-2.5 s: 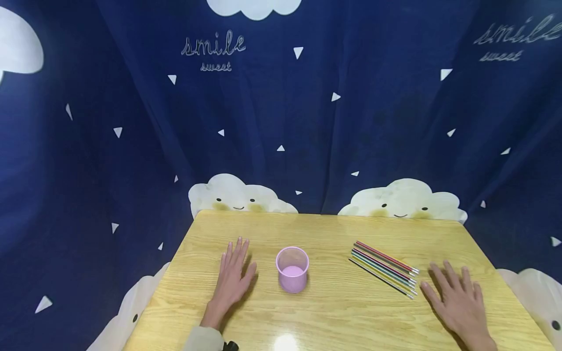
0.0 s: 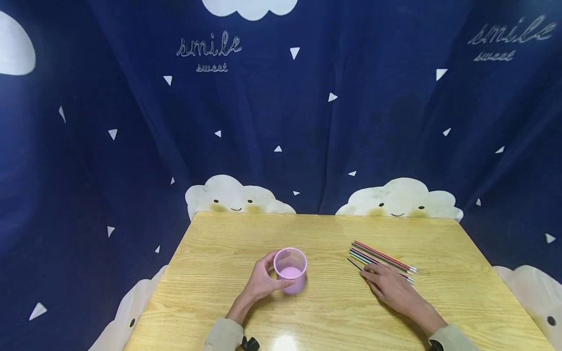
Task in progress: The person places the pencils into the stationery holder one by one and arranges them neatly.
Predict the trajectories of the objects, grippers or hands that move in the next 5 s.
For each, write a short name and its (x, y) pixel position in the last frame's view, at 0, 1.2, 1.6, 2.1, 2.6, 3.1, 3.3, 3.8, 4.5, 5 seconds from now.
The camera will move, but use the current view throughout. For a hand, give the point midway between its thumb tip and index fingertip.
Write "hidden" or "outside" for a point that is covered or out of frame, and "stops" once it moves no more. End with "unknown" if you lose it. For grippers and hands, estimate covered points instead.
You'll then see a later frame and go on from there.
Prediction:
black pencil: (378, 278) (378, 279) (374, 280) (370, 281) (362, 268) (355, 261) (351, 258) (341, 244) (316, 228) (297, 244)
right hand: (365, 276) (368, 277) (364, 274) (362, 275) (362, 266) (354, 257) (350, 254) (341, 242) (317, 229) (298, 243)

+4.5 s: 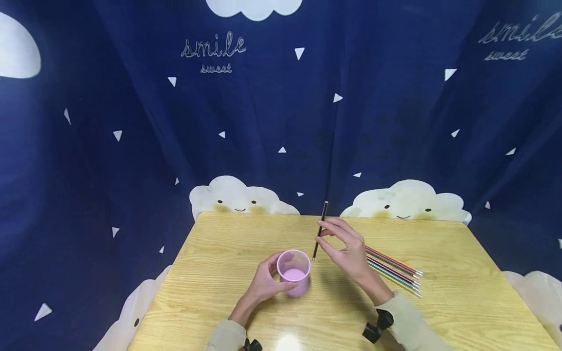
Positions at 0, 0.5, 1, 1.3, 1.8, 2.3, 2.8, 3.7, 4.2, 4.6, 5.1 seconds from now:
black pencil: (321, 230) (301, 247) (294, 251) (292, 253) (290, 255) stops
right hand: (321, 232) (301, 245) (293, 251) (292, 252) (289, 253) (289, 252) (292, 253) (332, 257) (348, 261) (364, 263) (377, 272)

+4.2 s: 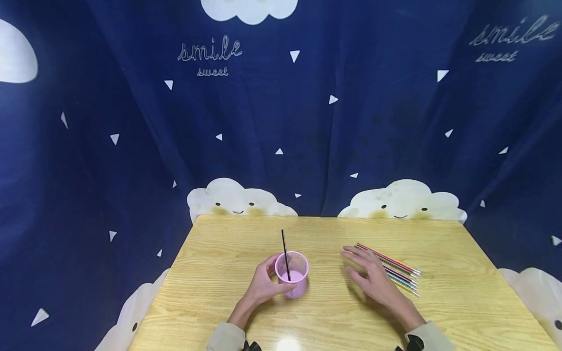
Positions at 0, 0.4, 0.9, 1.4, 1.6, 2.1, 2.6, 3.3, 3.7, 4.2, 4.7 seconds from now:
right hand: (346, 261) (362, 263) (375, 271) (375, 273) (374, 274) (373, 276) (372, 277) (371, 278) (371, 278) (375, 280) (376, 280)

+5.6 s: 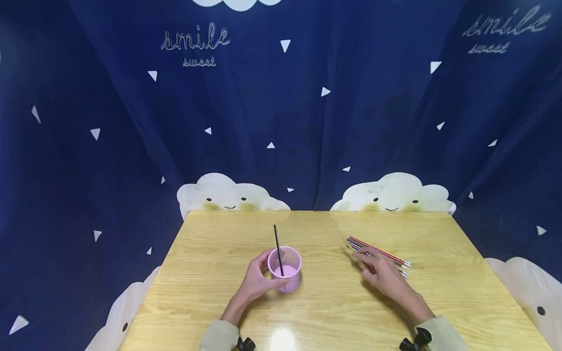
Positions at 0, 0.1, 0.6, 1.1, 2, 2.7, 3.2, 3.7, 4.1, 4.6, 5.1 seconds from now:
yellow pencil: (363, 265) (361, 265) (353, 256) (339, 251) (306, 237) (292, 243) (287, 249) (284, 250) stops
right hand: (362, 262) (360, 260) (352, 254) (339, 247) (307, 235) (294, 241) (288, 248) (285, 251) (284, 252) (295, 249) (311, 251)

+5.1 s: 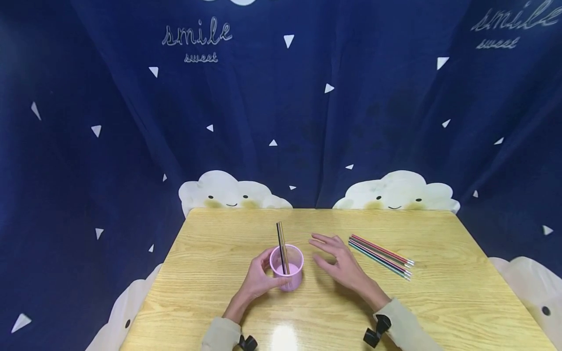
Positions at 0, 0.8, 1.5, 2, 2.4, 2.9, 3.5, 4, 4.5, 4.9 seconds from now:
teal pencil: (378, 261) (378, 261) (378, 261) (379, 263) (377, 267) (376, 270) (375, 271) stops
right hand: (314, 250) (342, 256) (355, 255) (361, 257) (361, 259) (366, 264) stops

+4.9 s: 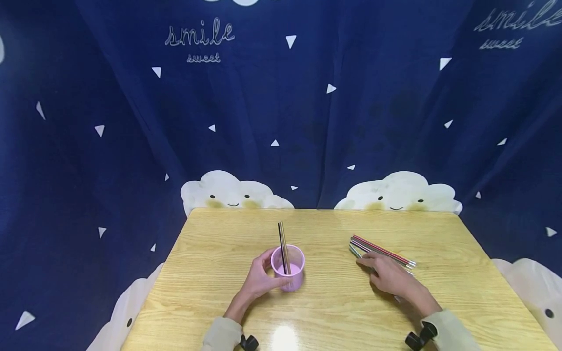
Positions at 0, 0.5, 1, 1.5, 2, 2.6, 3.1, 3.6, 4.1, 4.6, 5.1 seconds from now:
teal pencil: (373, 274) (363, 265) (347, 253) (332, 238) (315, 227) (299, 237) (293, 245) (290, 247) stops
right hand: (367, 266) (358, 259) (345, 249) (332, 236) (315, 227) (299, 235) (292, 245) (290, 247) (311, 243) (350, 246) (362, 254)

